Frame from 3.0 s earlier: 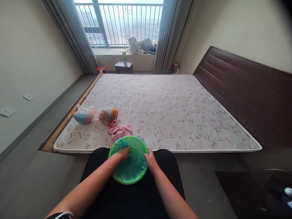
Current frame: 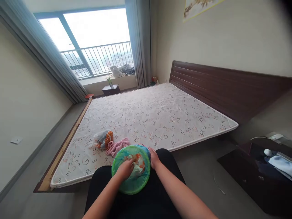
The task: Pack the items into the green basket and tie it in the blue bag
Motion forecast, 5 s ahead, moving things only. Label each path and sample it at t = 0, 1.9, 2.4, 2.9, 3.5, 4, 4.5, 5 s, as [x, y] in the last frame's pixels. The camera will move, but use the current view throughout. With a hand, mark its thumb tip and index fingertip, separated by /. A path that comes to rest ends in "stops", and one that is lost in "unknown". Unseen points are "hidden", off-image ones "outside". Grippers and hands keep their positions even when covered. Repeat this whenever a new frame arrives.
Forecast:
green plastic basket: [131, 170] [92, 191] stops
blue drawstring bag: [130, 170] [135, 164] [138, 161] [137, 161] [123, 160] [124, 173] [126, 173] [127, 173]
small clear bag of blue and orange items: [136, 165] hidden [121, 169] [117, 173] hidden hidden hidden hidden
left hand: [135, 166]/[137, 159] [127, 157]/[126, 152] [124, 159]/[122, 157] [127, 172]/[123, 176] [110, 138]/[114, 141] [121, 142]/[128, 150] [120, 146]/[128, 147] [125, 156]/[132, 150]
right hand: [149, 146]/[147, 148] [128, 202]/[130, 201] [153, 150]/[153, 140] [155, 149]/[156, 139] [138, 133]/[137, 132] [125, 150]/[125, 141] [129, 147]/[129, 144] [132, 142]/[135, 144]

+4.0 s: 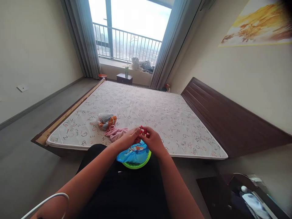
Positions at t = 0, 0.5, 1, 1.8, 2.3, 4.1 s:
left hand: [142, 128]/[141, 137] [139, 131]/[141, 134] [142, 140]/[144, 138] [150, 153]/[146, 158] [142, 139]/[144, 142] [129, 139]/[133, 141]
right hand: [139, 136]/[139, 128] [142, 134]/[141, 132] [147, 132]/[147, 134] [146, 142]/[141, 142] [142, 151]/[142, 154] [168, 136]/[168, 139]

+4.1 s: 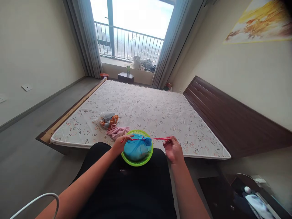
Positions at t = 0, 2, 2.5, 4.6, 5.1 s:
blue drawstring bag: [137, 148] [89, 122] stops
pink cloth: hidden hidden [136, 145] [133, 154] [146, 106]
right hand: [170, 134]/[170, 138] [148, 156]/[149, 148] [148, 153]/[149, 145] [130, 149]/[128, 147] [147, 100]/[149, 95]

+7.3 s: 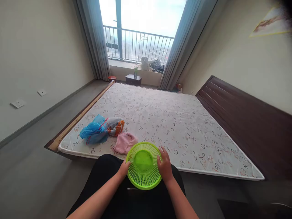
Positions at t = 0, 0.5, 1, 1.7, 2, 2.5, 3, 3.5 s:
green plastic basket: [144, 165] [163, 136] stops
white and orange plastic bag: [115, 127] [115, 127] [115, 127] [134, 128] [147, 152] [154, 188] [155, 184] [159, 190]
left hand: [132, 162]/[133, 158] [151, 140]/[151, 138] [134, 131]/[130, 130] [130, 143]/[131, 140] [140, 170]/[147, 168] [153, 171]/[153, 159] [144, 168]/[145, 168] [152, 185]/[156, 185]
right hand: [158, 157]/[157, 150] [172, 176]/[171, 169] [173, 177]/[171, 171] [157, 163]/[157, 155] [159, 151]/[158, 148] [170, 187]/[167, 183] [174, 175]/[172, 168] [179, 187]/[180, 183]

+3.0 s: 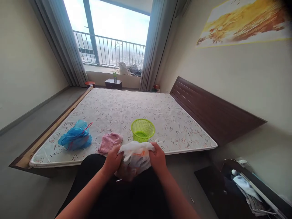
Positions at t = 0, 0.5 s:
left hand: [125, 150]/[126, 152] [132, 159]/[134, 159]
right hand: [148, 149]/[147, 145] [151, 155]/[152, 153]

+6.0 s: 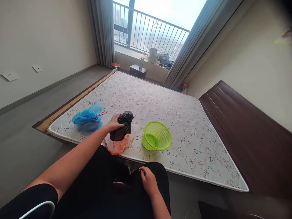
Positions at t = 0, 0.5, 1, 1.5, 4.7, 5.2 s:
blue drawstring bag: [88, 118] [90, 117] [90, 119] [48, 218] hidden hidden
black plastic bag: [122, 126] [119, 117] stops
left hand: [124, 124]/[122, 115] [91, 129]/[91, 127] [93, 121]/[93, 121] [98, 136]/[100, 121] unknown
right hand: [142, 170]/[138, 170] [142, 170]/[139, 169] [142, 170]/[138, 170] [137, 171]/[133, 166] unknown

